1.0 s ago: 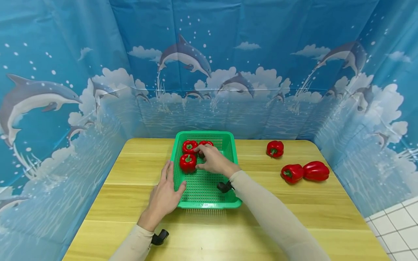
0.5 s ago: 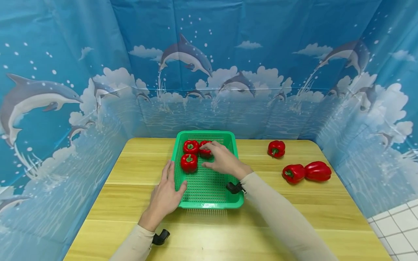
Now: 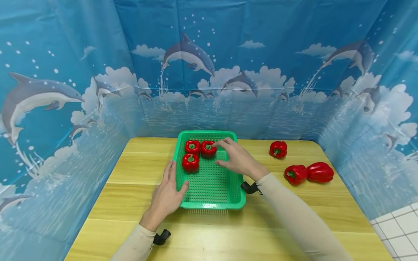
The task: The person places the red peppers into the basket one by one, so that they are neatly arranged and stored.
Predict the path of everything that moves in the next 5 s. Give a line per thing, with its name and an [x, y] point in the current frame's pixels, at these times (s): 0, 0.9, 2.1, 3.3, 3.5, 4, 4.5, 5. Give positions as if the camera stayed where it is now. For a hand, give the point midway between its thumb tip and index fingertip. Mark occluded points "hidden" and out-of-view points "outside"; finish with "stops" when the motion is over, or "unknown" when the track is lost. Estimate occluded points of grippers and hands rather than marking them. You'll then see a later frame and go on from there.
right hand: [220, 155] [257, 150] [279, 150] [277, 153] stops

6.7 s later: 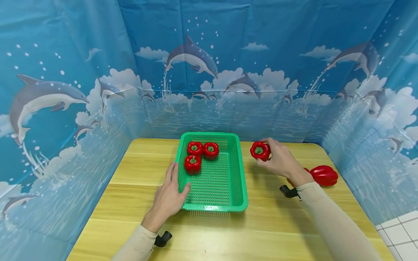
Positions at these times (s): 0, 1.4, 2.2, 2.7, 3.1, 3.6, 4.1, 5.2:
red bell pepper: [261, 151] [240, 148] [226, 151] [219, 153] [215, 154] [211, 156] [211, 158] [210, 162]
right hand: [265, 151] [246, 150] [232, 152] [224, 153] [220, 154] [217, 156] [216, 157] [217, 161]

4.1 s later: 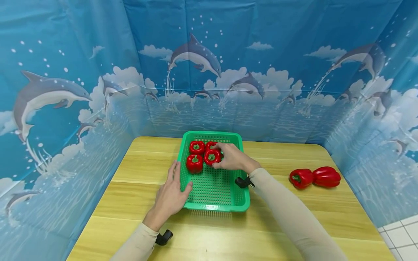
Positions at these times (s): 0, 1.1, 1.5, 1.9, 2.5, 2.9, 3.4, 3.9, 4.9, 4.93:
right hand: [218, 157] [219, 160] [221, 160] [224, 158] [229, 159] [234, 161] [239, 169] [246, 172] [282, 173] [283, 173]

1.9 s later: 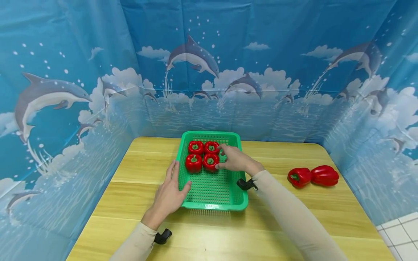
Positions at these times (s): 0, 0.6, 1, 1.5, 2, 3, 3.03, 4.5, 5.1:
right hand: [222, 157] [227, 159] [232, 161] [237, 168] [244, 171] [280, 172] [281, 172] [299, 180] [299, 180]

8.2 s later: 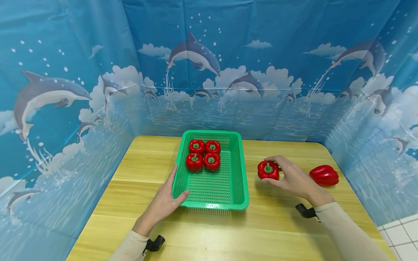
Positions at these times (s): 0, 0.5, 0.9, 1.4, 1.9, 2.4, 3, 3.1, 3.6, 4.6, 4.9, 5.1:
red bell pepper: [268, 170] [262, 167] [256, 165] [248, 164] [241, 162] [230, 164] [218, 166] [216, 166] [209, 169] [199, 175] [195, 177] [194, 177]
right hand: [271, 171] [264, 167] [258, 166] [250, 164] [243, 163] [231, 163] [219, 166] [217, 167] [211, 169] [202, 176] stops

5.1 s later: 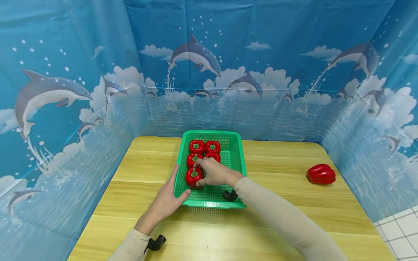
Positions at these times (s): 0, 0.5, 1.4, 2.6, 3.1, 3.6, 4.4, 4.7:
right hand: [201, 176] [203, 175] [212, 172] [241, 167] [259, 162] [291, 159] [329, 162] [331, 166]

